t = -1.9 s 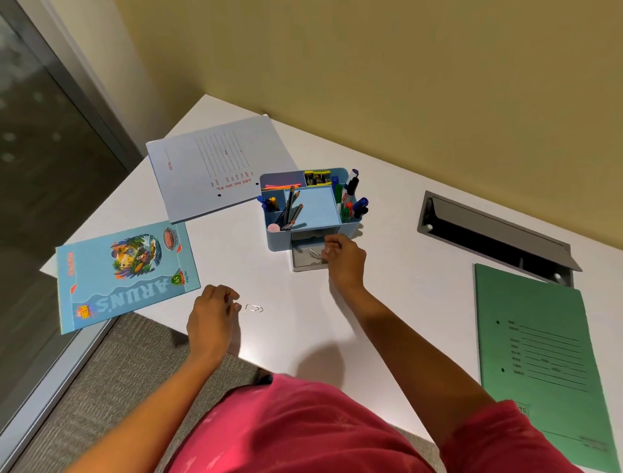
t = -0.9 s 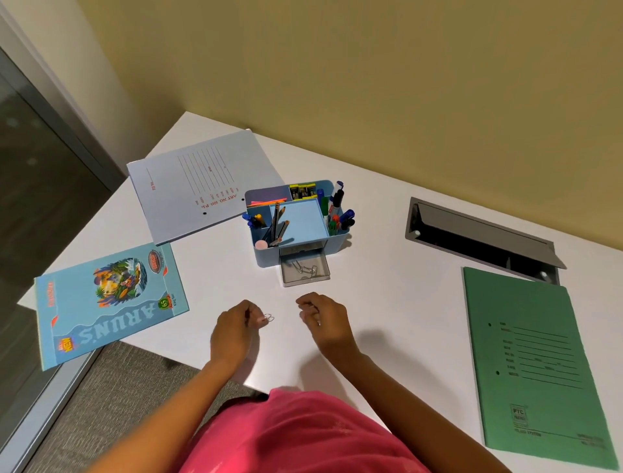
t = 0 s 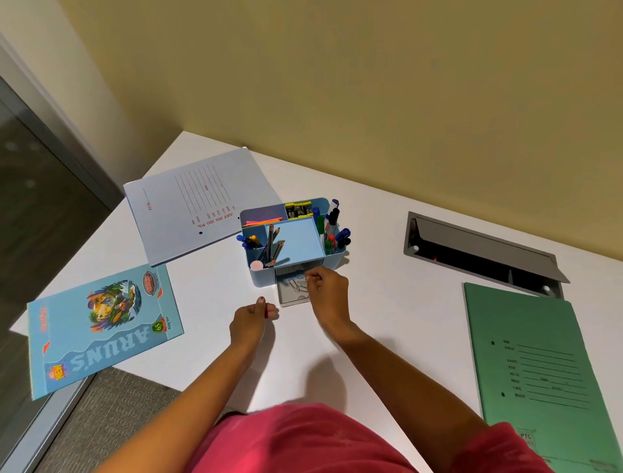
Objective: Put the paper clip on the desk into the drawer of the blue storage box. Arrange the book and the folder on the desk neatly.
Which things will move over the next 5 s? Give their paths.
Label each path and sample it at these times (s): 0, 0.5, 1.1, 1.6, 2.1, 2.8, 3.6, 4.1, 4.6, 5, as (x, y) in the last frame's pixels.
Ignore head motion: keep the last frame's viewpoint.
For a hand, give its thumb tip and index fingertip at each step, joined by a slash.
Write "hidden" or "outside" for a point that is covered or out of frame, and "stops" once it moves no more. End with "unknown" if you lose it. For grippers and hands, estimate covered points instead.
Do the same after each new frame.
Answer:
blue storage box with pens: (291, 242) (291, 242) (293, 239) (292, 238) (298, 236) (336, 190) (308, 169) stops
small translucent drawer: (295, 289) (295, 289) (299, 275) (298, 198) stops
blue illustrated notebook: (103, 326) (103, 326) (103, 326) (103, 326) (103, 326) (103, 326) (103, 326) (103, 326) (103, 326) (120, 318)
left hand: (260, 297)/(277, 308) (262, 298)/(287, 309) (273, 281)/(282, 288) (257, 263)/(258, 268) (258, 260)/(265, 268) (295, 194)/(298, 201) (268, 164)/(270, 178) (252, 176)/(263, 191) (210, 268)/(218, 272) (123, 342)/(63, 371)
right hand: (310, 275)/(308, 273) (334, 304)/(339, 295) (328, 277)/(330, 270) (333, 251)/(336, 250) (343, 249)/(341, 256) (370, 209)/(373, 219) (341, 190)/(337, 199) (339, 202)/(340, 206) (282, 276)/(278, 271) (207, 329)/(192, 309)

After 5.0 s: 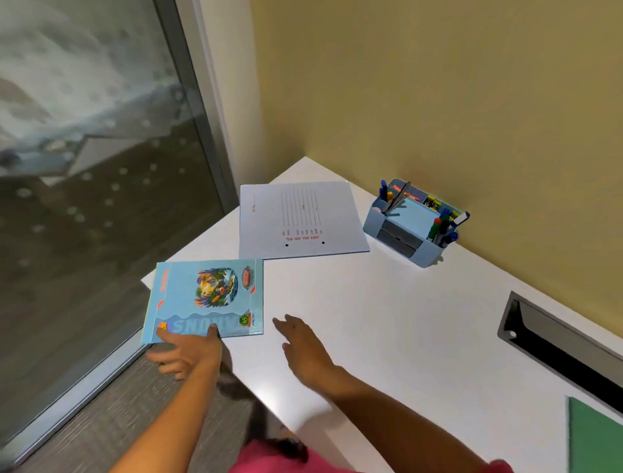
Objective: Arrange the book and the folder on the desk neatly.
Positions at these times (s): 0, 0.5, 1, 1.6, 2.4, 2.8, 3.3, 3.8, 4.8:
blue illustrated notebook: (206, 298) (206, 293) (300, 282) (430, 306) (451, 316) (453, 301) (459, 290) stops
left hand: (216, 323)/(168, 330) (184, 321)/(172, 330) (257, 278)/(255, 275) (403, 298)/(403, 282) (421, 316)/(422, 293) (422, 307)/(424, 290) (436, 309)/(434, 294) (426, 314)/(418, 290) (425, 390)/(428, 373)
right hand: (285, 340)/(277, 316) (305, 340)/(298, 318) (368, 299)/(382, 282) (465, 357)/(464, 352) (491, 355)/(488, 351) (475, 337)/(493, 333) (464, 341)/(473, 320) (479, 342)/(495, 326) outside/(537, 468)

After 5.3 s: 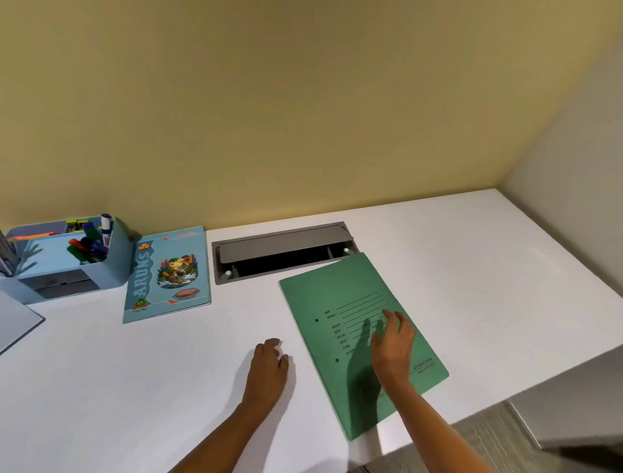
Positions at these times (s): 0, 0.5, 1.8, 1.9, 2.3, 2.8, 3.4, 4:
green folder: (358, 335) (362, 333) (412, 252) (407, 250) (399, 248) (381, 271) stops
white folder with red print: (15, 320) (15, 320) (15, 320) (15, 320) (15, 320) (15, 320) (15, 320) outside
left hand: (282, 356)/(279, 342) (341, 345)/(330, 341) (386, 282)/(377, 265) (379, 279)/(375, 264) (364, 279)/(362, 268) (301, 303)/(307, 300) (34, 396)/(48, 386) outside
right hand: (377, 333)/(387, 312) (401, 335)/(423, 322) (439, 290)/(443, 287) (434, 287)/(436, 285) (442, 282)/(434, 296) (357, 290)/(355, 305) (127, 336)/(127, 341) (20, 327)/(36, 309)

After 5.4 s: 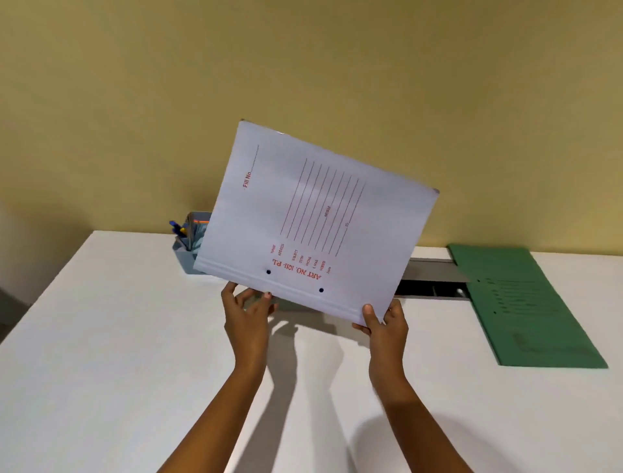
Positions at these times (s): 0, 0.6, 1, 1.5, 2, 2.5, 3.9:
white folder with red print: (316, 220) (537, 274) (554, 314) (529, 306) (531, 305) (534, 303) (548, 304)
left hand: (269, 291)/(243, 277) (436, 325)/(416, 300) (447, 364)/(423, 349) (436, 374)/(420, 347) (436, 374)/(420, 347) (433, 374)/(419, 347) (435, 396)/(412, 370)
right hand: (366, 306)/(376, 291) (530, 358)/(541, 359) (540, 370)/(553, 376) (527, 361)/(521, 372) (519, 353)/(563, 353) (515, 354)/(535, 349) (502, 384)/(511, 367)

